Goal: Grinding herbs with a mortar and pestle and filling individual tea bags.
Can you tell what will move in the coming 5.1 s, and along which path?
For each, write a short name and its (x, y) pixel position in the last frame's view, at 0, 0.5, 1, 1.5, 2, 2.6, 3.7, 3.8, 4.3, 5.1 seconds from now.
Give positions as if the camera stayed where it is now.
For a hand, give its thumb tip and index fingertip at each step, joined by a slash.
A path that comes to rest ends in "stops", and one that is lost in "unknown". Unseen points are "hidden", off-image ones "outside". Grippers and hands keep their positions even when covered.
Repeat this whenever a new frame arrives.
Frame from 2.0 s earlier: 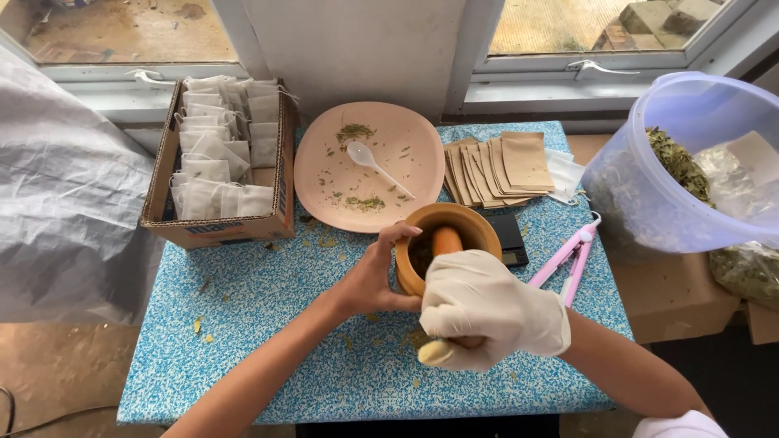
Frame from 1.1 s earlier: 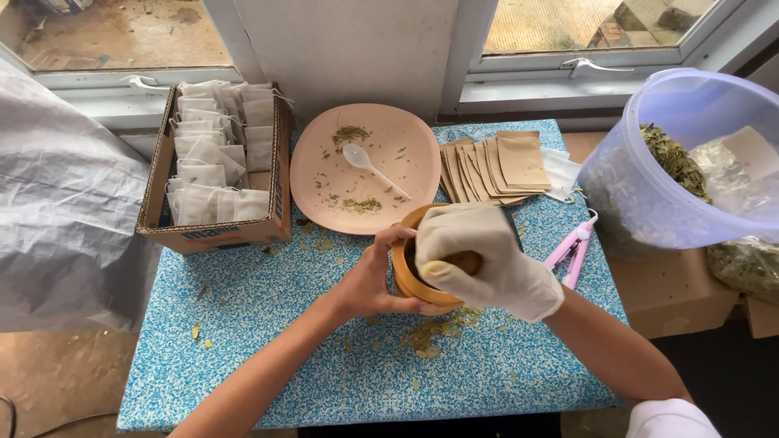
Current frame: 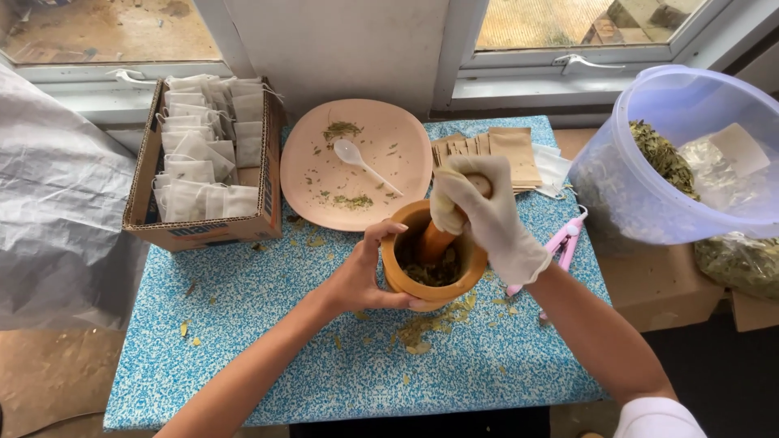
wooden pestle: (448, 223) (434, 239) (439, 230) (436, 234) (437, 238) (447, 241) (433, 231) (440, 236) (450, 242) (446, 227)
left hand: (418, 305)/(403, 230) (420, 307)/(405, 230) (421, 308)/(405, 231) (418, 306)/(405, 231) (420, 307)/(405, 232) (416, 305)/(402, 229) (416, 311)/(404, 233) (415, 308)/(402, 232) (419, 309)/(405, 233) (420, 302)/(398, 206)
right hand: (434, 177)/(455, 217) (400, 216)/(428, 244) (403, 190)/(429, 232) (418, 187)/(431, 233) (399, 197)/(425, 234) (409, 243)/(433, 270) (407, 197)/(436, 236) (414, 213)/(440, 260) (428, 223)/(445, 257) (466, 170)/(455, 209)

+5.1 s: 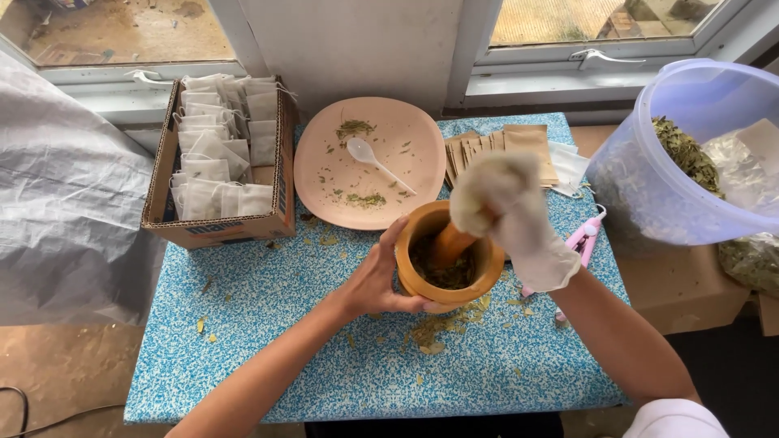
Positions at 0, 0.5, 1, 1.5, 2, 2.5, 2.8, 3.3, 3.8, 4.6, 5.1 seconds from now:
wooden pestle: (464, 226) (457, 235) (447, 248) (444, 246) (462, 224) (447, 249) (459, 242) (453, 242) (451, 269) (479, 258) (453, 242)
left hand: (435, 302)/(413, 205) (436, 305)/(406, 202) (436, 307)/(408, 206) (432, 307)/(412, 215) (435, 306)/(416, 219) (430, 309)/(414, 226) stops
right hand: (485, 169)/(473, 209) (430, 213)/(429, 244) (410, 237)/(439, 265) (423, 216)/(436, 251) (449, 173)/(464, 212) (399, 250)/(425, 272) (418, 231)/(437, 261) (448, 212)/(446, 265) (407, 282)/(420, 302) (467, 281)/(462, 300) (421, 227)/(442, 268)

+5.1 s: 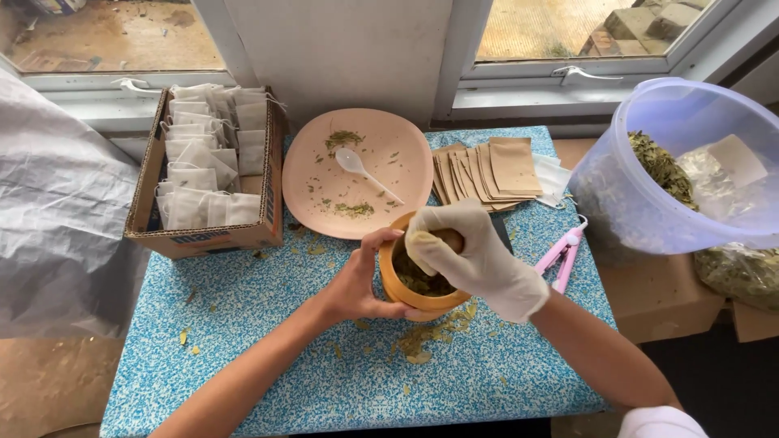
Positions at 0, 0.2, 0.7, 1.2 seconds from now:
right hand: (404, 234)/(426, 275) (429, 210)/(443, 268) (408, 227)/(426, 274) (448, 179)/(457, 208)

